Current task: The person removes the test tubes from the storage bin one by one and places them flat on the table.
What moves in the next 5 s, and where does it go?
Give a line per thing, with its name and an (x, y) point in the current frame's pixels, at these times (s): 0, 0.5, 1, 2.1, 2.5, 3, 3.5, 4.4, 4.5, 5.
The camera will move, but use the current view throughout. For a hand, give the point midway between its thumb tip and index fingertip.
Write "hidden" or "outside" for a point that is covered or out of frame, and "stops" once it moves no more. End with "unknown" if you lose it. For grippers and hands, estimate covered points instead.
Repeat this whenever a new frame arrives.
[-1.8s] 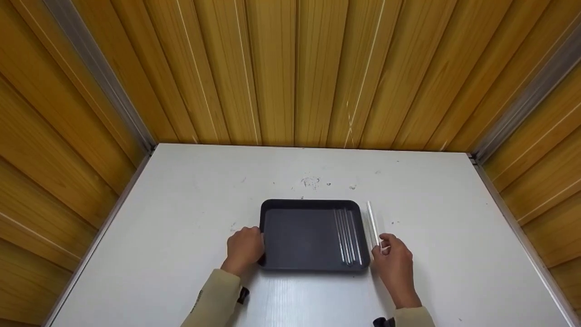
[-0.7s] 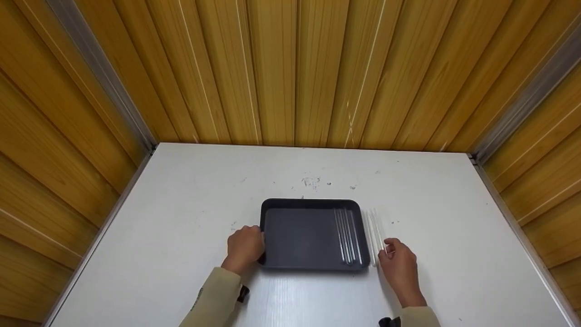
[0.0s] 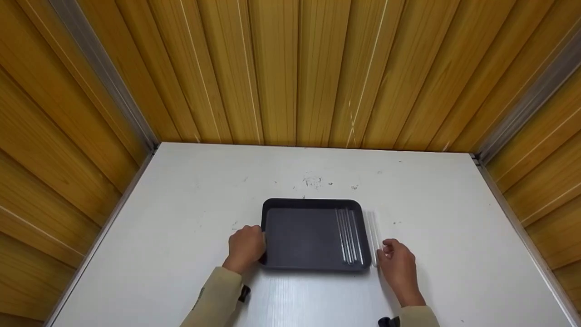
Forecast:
right hand: (386, 249) (387, 246) (381, 240) (360, 244) (354, 245) (351, 245) (351, 247) (346, 244) stops

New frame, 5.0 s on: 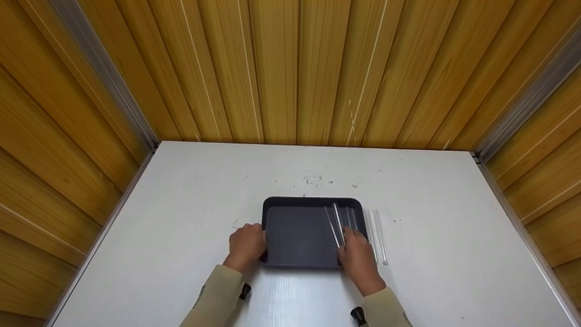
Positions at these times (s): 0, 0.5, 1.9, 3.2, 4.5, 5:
clear glass test tube: (340, 229) (345, 227) (376, 231) (383, 236) stops
right hand: (349, 240) (352, 238) (384, 242) (386, 246) (361, 239) (353, 240)

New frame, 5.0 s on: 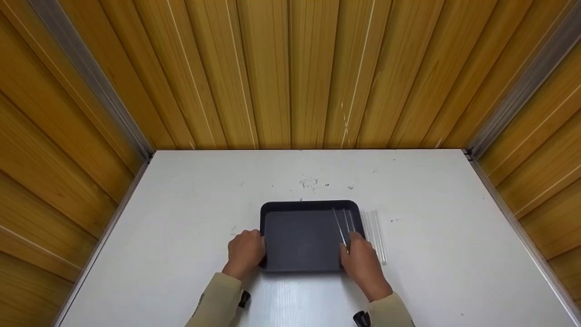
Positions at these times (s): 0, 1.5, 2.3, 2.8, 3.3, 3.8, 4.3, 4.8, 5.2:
clear glass test tube: (354, 235) (347, 237) (350, 234) (354, 230) (364, 227) (372, 228) (376, 230) (380, 230) (384, 232)
right hand: (351, 242) (349, 249) (352, 248) (357, 245) (367, 242) (376, 242) (380, 242) (384, 243) (388, 243)

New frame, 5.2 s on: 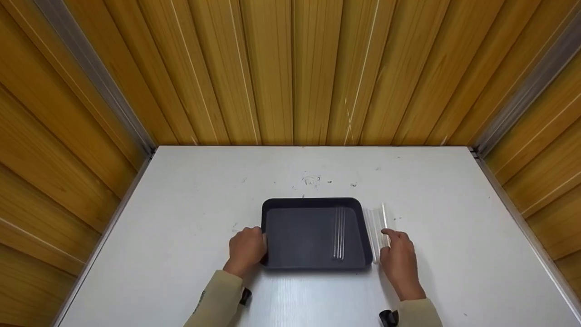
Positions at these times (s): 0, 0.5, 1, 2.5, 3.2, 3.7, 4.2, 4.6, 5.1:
right hand: (391, 241) (396, 240) (395, 240) (393, 236) (383, 234) (374, 233) (366, 233) (361, 233) (354, 235)

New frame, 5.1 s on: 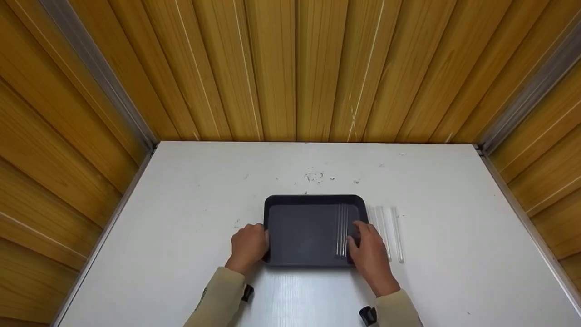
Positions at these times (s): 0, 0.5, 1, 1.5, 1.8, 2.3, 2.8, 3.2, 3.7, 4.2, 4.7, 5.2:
clear glass test tube: (345, 231) (345, 231) (344, 230) (339, 230) (338, 232) (341, 231) (343, 228) (345, 226) (352, 226) (359, 225) (367, 224) (378, 228)
right hand: (357, 233) (348, 234) (344, 236) (343, 239) (344, 240) (346, 239) (349, 238) (352, 235) (358, 235) (366, 234) (374, 234) (385, 237)

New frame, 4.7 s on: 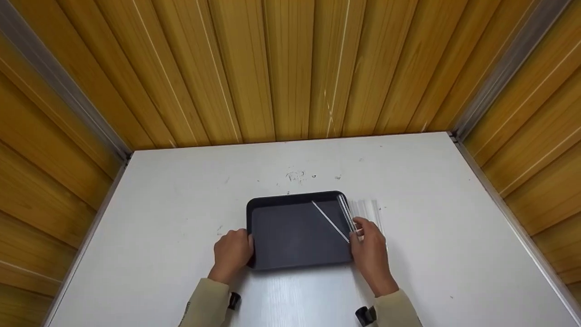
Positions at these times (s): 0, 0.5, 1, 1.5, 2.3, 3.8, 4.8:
clear glass test tube: (350, 220) (361, 222) (370, 221) (376, 222) (380, 224) stops
right hand: (358, 229) (368, 230) (377, 230) (381, 228) (383, 229) (366, 223) (343, 225)

